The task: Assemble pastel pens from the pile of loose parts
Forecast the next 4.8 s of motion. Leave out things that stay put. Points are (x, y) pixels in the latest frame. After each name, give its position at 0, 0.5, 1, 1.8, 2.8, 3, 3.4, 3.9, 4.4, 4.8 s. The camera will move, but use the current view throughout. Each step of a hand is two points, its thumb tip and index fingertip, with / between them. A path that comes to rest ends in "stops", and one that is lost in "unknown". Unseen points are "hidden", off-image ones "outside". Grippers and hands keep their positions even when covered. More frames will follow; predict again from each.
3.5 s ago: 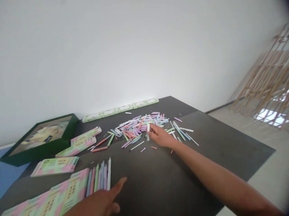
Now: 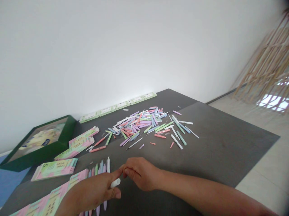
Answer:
white pen barrel: (115, 183) (116, 184) (117, 186) (115, 181) (111, 180) (110, 180) (111, 180) (113, 180) (115, 182) (116, 181)
thin white ink refill: hidden hidden (142, 147) (141, 157) stops
right hand: (127, 172)/(121, 178) (127, 175)/(128, 176) (132, 165)/(130, 166) (155, 127)/(154, 127) (174, 123)/(175, 126) (171, 131)/(170, 130) (168, 132)/(168, 133) (170, 126)/(166, 128) (156, 136)/(159, 135) (164, 126)/(160, 128)

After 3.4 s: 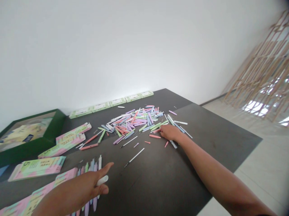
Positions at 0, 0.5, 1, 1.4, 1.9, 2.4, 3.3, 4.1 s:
white pen barrel: (103, 180) (104, 180) (106, 182) (107, 181) (111, 185) (109, 184) (113, 186) (115, 187)
coral pink pen grip section: (155, 136) (155, 136) (155, 136) (155, 136) (155, 136) (155, 136) (148, 149) hidden
left hand: (105, 183)/(110, 162) (106, 188)/(113, 166) (107, 190)/(113, 169) (107, 191)/(114, 170) (109, 196)/(116, 174) (108, 194)/(115, 173) (110, 200)/(116, 179) (111, 199)/(118, 180)
right hand: (163, 132)/(163, 132) (165, 125)/(161, 127) (151, 135)/(154, 134) (159, 125)/(156, 127) (160, 125)/(158, 124) (147, 126)/(146, 125) (128, 132)/(128, 129) (123, 138)/(124, 137)

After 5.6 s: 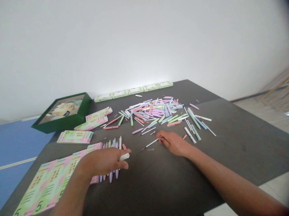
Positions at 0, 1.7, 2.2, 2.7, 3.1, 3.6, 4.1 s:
thin white ink refill: (148, 131) (148, 131) (148, 131) (150, 137) stops
right hand: (163, 139)/(157, 138) (163, 125)/(161, 126) (147, 130)/(145, 128) (156, 144)/(156, 144) (159, 144)/(157, 142) (155, 149)/(157, 147) (169, 144)/(166, 145)

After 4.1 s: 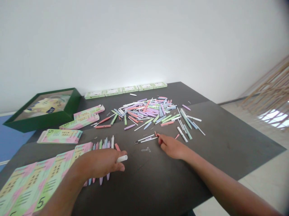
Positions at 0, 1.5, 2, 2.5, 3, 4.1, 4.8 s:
left hand: (121, 167)/(126, 157) (121, 168)/(126, 159) (122, 169)/(126, 160) (123, 170)/(126, 161) (123, 170)/(126, 159) (122, 173)/(126, 161) (121, 173)/(126, 162)
right hand: (162, 143)/(160, 144) (156, 136)/(156, 135) (156, 140)/(155, 139) (157, 141)/(154, 138) (155, 141)/(152, 138) (142, 143)/(140, 142) (142, 144)/(140, 142)

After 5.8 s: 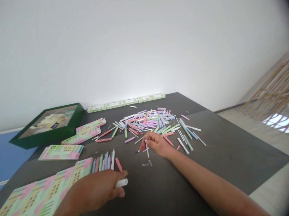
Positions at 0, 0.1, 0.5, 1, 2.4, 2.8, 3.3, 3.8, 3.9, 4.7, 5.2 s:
white pen barrel: (121, 183) (121, 183) (122, 184) (123, 184) (124, 187) (125, 186) (126, 187) (126, 188) (127, 188) (125, 189) (124, 190)
thin white ink refill: (147, 149) (148, 148) (150, 141) (147, 149) hidden hidden hidden (161, 151) (154, 151) hidden hidden
left hand: (119, 194)/(127, 176) (119, 194)/(127, 176) (119, 194)/(127, 178) (121, 194)/(126, 184) (121, 197)/(127, 185) (123, 198)/(128, 184) (123, 199)/(128, 185) (124, 200)/(130, 186) (124, 200)/(130, 186) (122, 199)/(128, 186) (120, 201)/(128, 182)
right hand: (145, 142)/(147, 143) (146, 141)/(148, 142) (151, 135)/(144, 132) (150, 135)/(147, 141) (150, 164)/(151, 162) (150, 155)/(147, 154) (152, 165)/(151, 164) (150, 142)/(146, 145) (145, 140)/(141, 143) (132, 160)/(130, 161) (130, 165)/(131, 159)

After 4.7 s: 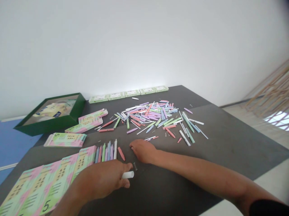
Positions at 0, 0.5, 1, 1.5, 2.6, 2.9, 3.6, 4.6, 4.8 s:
white pen barrel: (128, 175) (127, 176) (127, 175) (127, 175) (124, 166) (125, 166) (125, 169) (124, 167) (124, 167)
left hand: (125, 183)/(131, 172) (123, 185)/(130, 169) (126, 183)/(131, 172) (124, 183)/(130, 170) (125, 175)/(127, 170) stops
right hand: (133, 150)/(132, 150) (132, 154)/(133, 149) (167, 134)/(166, 131) (170, 131)/(170, 132) (172, 133)/(171, 133) (168, 133)/(169, 132) (160, 156)/(160, 156) (159, 155)/(159, 151) (159, 155)/(159, 152)

